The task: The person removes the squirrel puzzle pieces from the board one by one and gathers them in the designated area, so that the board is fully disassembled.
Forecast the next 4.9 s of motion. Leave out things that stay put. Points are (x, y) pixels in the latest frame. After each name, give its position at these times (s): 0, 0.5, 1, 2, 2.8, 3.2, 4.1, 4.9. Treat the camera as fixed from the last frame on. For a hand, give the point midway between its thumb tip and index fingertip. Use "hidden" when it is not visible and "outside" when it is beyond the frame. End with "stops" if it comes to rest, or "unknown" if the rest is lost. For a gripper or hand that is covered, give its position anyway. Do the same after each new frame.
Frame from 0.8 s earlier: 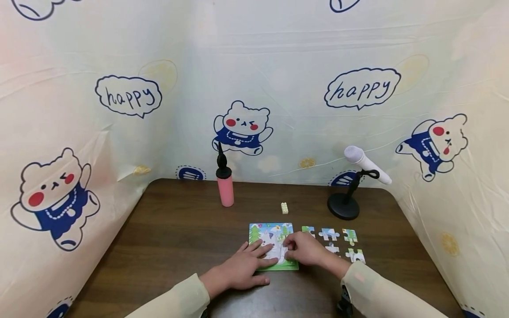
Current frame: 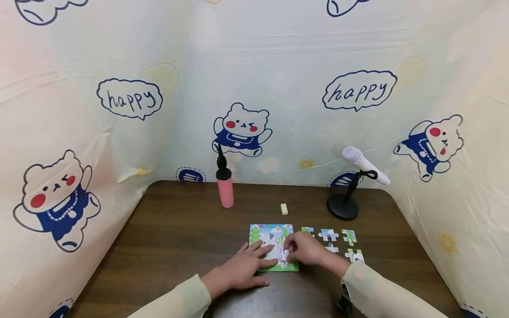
green and white corner puzzle piece: (289, 261) (315, 260) (354, 273) (361, 279) stops
right hand: (279, 256) (309, 254) (347, 265) (352, 273) (296, 250) (269, 251) (266, 256) (265, 255)

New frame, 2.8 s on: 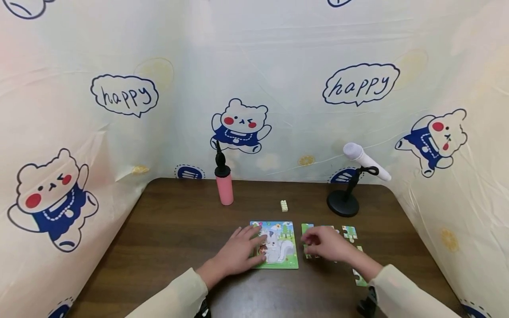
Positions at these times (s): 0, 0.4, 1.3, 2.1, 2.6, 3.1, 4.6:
white edge puzzle piece: (274, 260) (273, 259) (271, 257) (271, 256) (291, 252) (331, 264) (337, 274)
right hand: (296, 248) (269, 249) (266, 254) (265, 253) (286, 248) (323, 260) (317, 257)

